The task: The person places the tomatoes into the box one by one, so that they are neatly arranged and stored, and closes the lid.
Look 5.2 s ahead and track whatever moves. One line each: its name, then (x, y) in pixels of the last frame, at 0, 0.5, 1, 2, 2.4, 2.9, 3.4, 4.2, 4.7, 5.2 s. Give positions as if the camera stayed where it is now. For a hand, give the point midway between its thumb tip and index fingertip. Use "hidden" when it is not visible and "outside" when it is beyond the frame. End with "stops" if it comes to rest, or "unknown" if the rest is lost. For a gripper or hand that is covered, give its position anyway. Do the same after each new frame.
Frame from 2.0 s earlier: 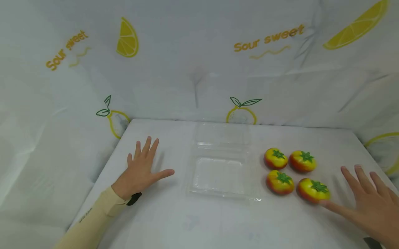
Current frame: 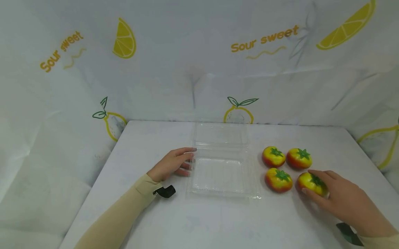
yellow-red tomato: (312, 185) (299, 164) (256, 151) (211, 157) (207, 159) stops
right hand: (314, 185) (300, 165) (255, 150) (211, 157) (207, 160) (206, 162) (205, 163) (253, 148) (305, 150) (304, 155)

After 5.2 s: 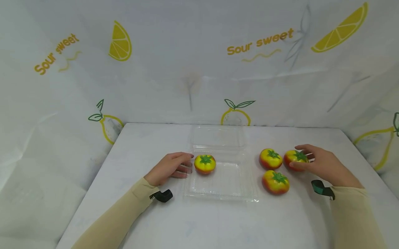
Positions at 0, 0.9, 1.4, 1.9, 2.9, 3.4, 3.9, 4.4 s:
yellow-red tomato: (296, 160) (300, 158) (298, 153) (274, 154) (212, 171) (205, 179) stops
right hand: (299, 156) (303, 154) (300, 151) (275, 152) (212, 172) (204, 181) stops

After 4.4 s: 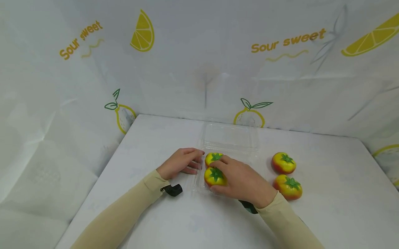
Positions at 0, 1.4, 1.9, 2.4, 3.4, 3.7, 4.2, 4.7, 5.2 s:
yellow-red tomato: (288, 187) hidden (289, 187) (289, 186) (288, 184) (288, 176) (274, 160) (250, 158) (242, 162)
right hand: (215, 179) (263, 173) (286, 183) (293, 188) (293, 187) (292, 179) (277, 163) (253, 160) (245, 164)

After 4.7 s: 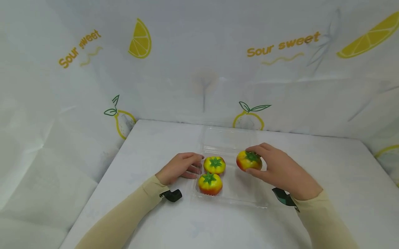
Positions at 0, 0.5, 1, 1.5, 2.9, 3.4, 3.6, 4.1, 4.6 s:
yellow-red tomato: (249, 161) (240, 165) (240, 167) (239, 169) (246, 172) stops
right hand: (251, 163) (244, 168) (243, 169) (241, 171) (252, 164) (281, 160) (286, 160) (286, 164) (286, 164)

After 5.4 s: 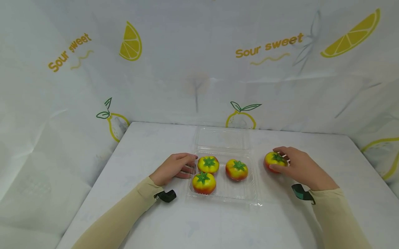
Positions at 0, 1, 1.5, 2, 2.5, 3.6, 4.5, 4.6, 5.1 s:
yellow-red tomato: (276, 162) (268, 159) (254, 167) (239, 176) (232, 182) (229, 183) (226, 183) (226, 183) (230, 183)
right hand: (276, 160) (268, 159) (254, 167) (239, 178) (231, 185) (230, 187) (230, 187) (231, 187) (243, 170)

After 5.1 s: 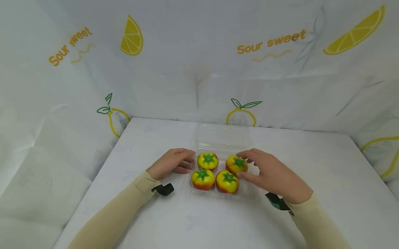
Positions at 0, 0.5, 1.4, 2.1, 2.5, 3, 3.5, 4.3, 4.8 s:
clear plastic clamshell box: (222, 165) (222, 165) (223, 164) (222, 160) (222, 158) (223, 157) (224, 156) (224, 160) (223, 163)
left hand: (198, 155) (196, 139) (200, 142) (199, 141) (198, 139) (196, 134) (197, 131) (198, 134) (191, 158)
right hand: (242, 167) (259, 143) (255, 146) (258, 143) (257, 141) (258, 140) (262, 138) (259, 144) (258, 147)

